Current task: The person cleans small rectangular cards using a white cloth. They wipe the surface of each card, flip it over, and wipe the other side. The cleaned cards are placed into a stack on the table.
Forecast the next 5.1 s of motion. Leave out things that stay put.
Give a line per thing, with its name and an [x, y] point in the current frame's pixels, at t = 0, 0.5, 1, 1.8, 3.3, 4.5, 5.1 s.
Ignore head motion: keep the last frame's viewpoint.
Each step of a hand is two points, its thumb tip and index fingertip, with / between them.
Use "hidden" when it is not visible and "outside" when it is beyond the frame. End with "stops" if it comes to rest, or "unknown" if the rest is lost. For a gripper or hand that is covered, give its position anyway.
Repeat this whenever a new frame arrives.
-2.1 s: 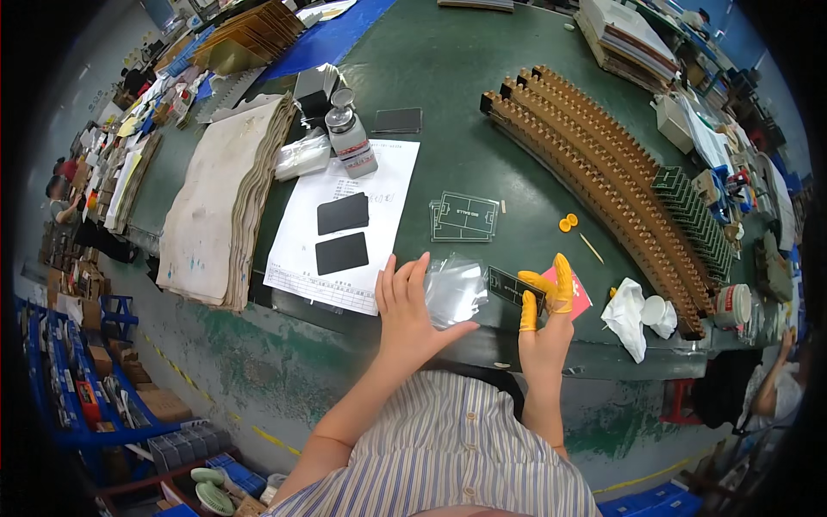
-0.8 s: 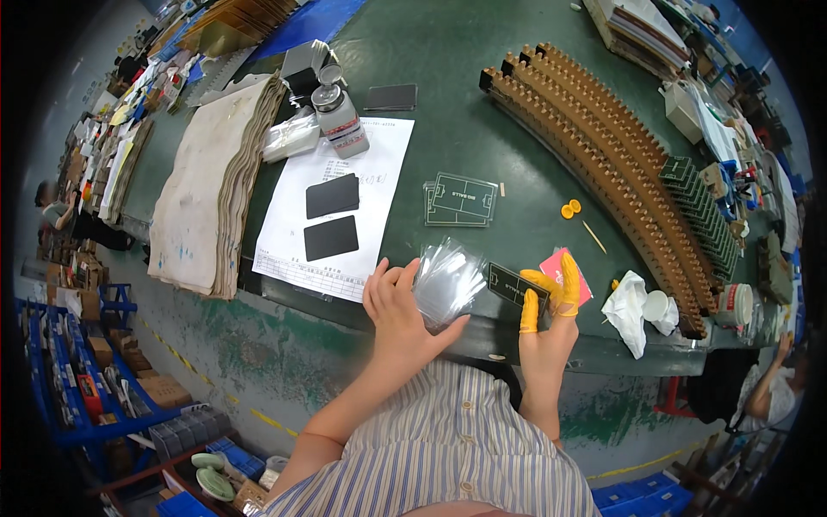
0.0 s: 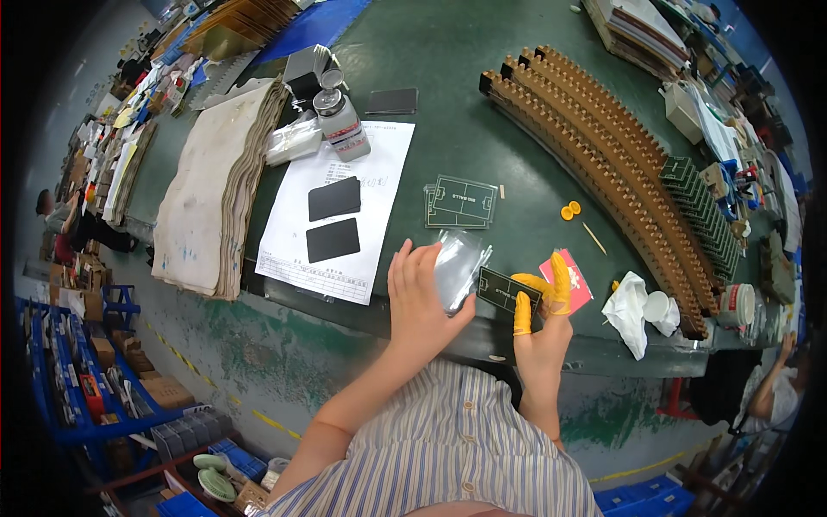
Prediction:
green soccer-field card with cream back: [508, 292] [533, 294] [530, 316] [510, 307] [509, 309] [539, 294] [538, 297]
left hand: [464, 295]/[438, 245] [439, 312]/[442, 253] [467, 313]/[456, 240] [492, 303]/[493, 297] [495, 309]/[496, 301] [521, 293]/[521, 289] [518, 298]/[521, 294]
right hand: [522, 298]/[552, 258] [554, 301]/[591, 269] [548, 316]/[585, 270] [590, 298]/[603, 283] [563, 293]/[576, 277] [534, 335]/[556, 324] [516, 331]/[548, 311]

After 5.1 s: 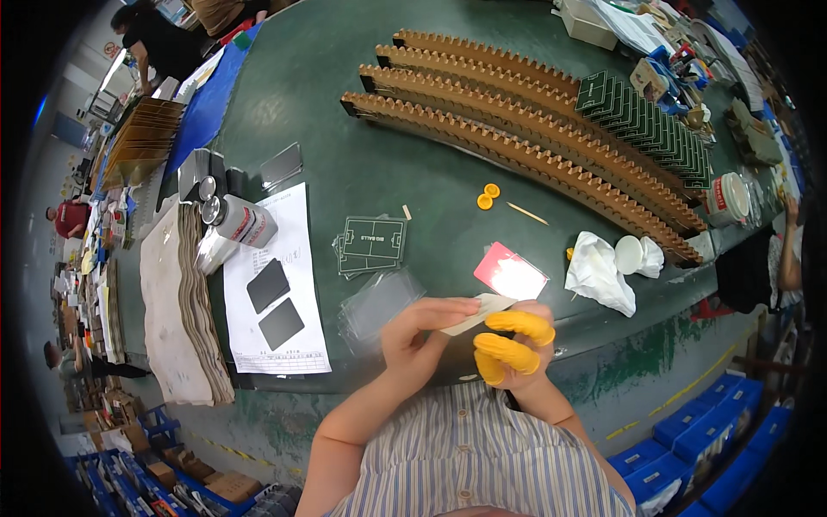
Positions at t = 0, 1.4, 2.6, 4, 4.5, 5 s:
right hand: [470, 352]/[487, 328] [490, 334]/[501, 327] [487, 341]/[500, 330] [496, 323]/[507, 308] stops

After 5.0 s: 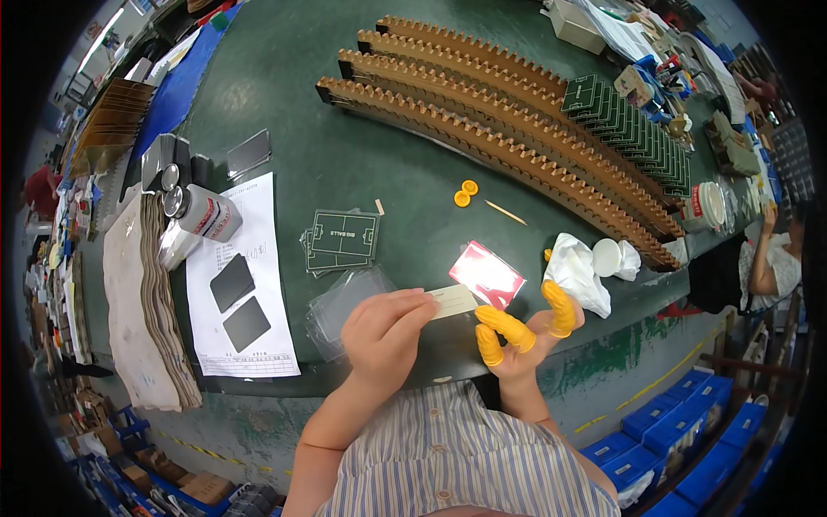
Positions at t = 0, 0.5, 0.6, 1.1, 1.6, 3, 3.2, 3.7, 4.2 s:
right hand: [472, 325]/[483, 309] [475, 323]/[485, 309] [474, 324]/[483, 309] [477, 326]/[485, 309] [480, 320]/[487, 306] [463, 342]/[472, 325] [461, 342]/[467, 324] [463, 341]/[468, 323] [464, 338]/[499, 307]

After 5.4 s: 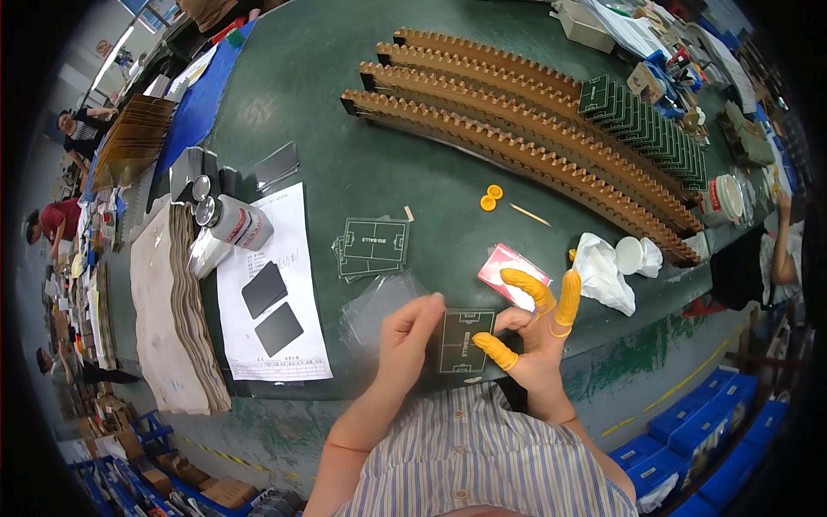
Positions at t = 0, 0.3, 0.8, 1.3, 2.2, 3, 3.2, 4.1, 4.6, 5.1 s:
green soccer-field card with cream back: [465, 341] [480, 336] [483, 333] [477, 342] [474, 344] [465, 341] [464, 340] [462, 323] stops
left hand: [436, 305]/[448, 319] [455, 316]/[464, 303] [481, 336]/[474, 313] [474, 346]/[473, 338] [476, 348]/[470, 340] [473, 346]/[456, 338] [469, 341]/[455, 338] [460, 334]/[455, 337] stops
right hand: [481, 341]/[570, 264] [491, 337]/[584, 265] [496, 344]/[530, 305] [491, 347]/[509, 333] [487, 351]/[512, 316] [483, 349]/[504, 326] [482, 351]/[493, 338] [488, 338]/[532, 318] [497, 330]/[534, 310] [501, 329]/[515, 322]

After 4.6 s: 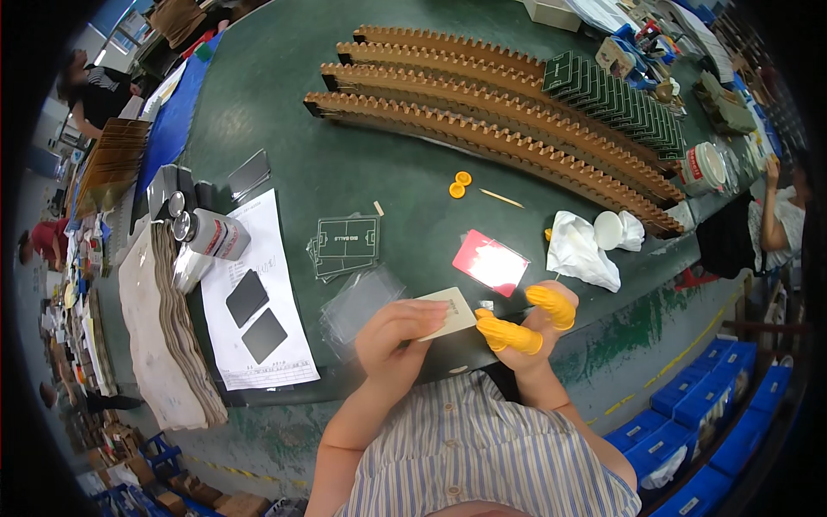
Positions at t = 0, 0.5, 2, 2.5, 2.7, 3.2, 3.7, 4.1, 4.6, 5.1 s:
green soccer-field card with cream back: [442, 313] [440, 313] [431, 315] [449, 304] [429, 293] [415, 289] [425, 292] [445, 298] stops
left hand: [437, 324]/[433, 325] [436, 323]/[433, 323] [422, 321]/[393, 315] [439, 313]/[422, 310] [421, 304]/[397, 306] [410, 298]/[383, 303] [419, 305]/[394, 310] [434, 311]/[424, 314] stops
right hand: [476, 318]/[510, 294] [481, 316]/[492, 307] [456, 326]/[493, 268] [526, 271]/[533, 233] [512, 258]/[512, 235] [499, 268]/[500, 251] [503, 269]/[510, 244] [459, 334]/[468, 315] [447, 338]/[483, 298] [453, 336]/[474, 302]

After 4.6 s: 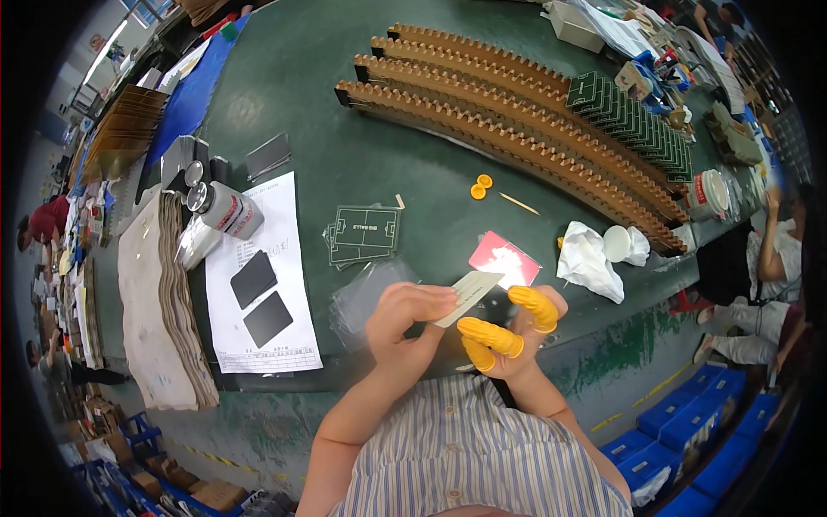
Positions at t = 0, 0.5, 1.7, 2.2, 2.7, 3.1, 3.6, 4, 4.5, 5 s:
green soccer-field card with cream back: [465, 297] [465, 297] [452, 292] [440, 293] [440, 285] [443, 286] [448, 289] [454, 287] stops
left hand: [447, 310]/[444, 310] [449, 310]/[444, 312] [440, 302]/[429, 308] [433, 298]/[421, 305] [434, 295]/[422, 299] [435, 297]/[424, 301] [440, 300]/[428, 303] [440, 299]/[430, 304] [437, 303]/[433, 305] [433, 305]/[435, 305]
right hand: [458, 334]/[499, 296] [465, 332]/[490, 299] [459, 317]/[464, 304] [520, 280]/[534, 260] [518, 274]/[527, 257] [503, 278]/[514, 256] [503, 278]/[514, 255] [479, 330]/[490, 304] [443, 341]/[470, 298] [445, 342]/[452, 310]

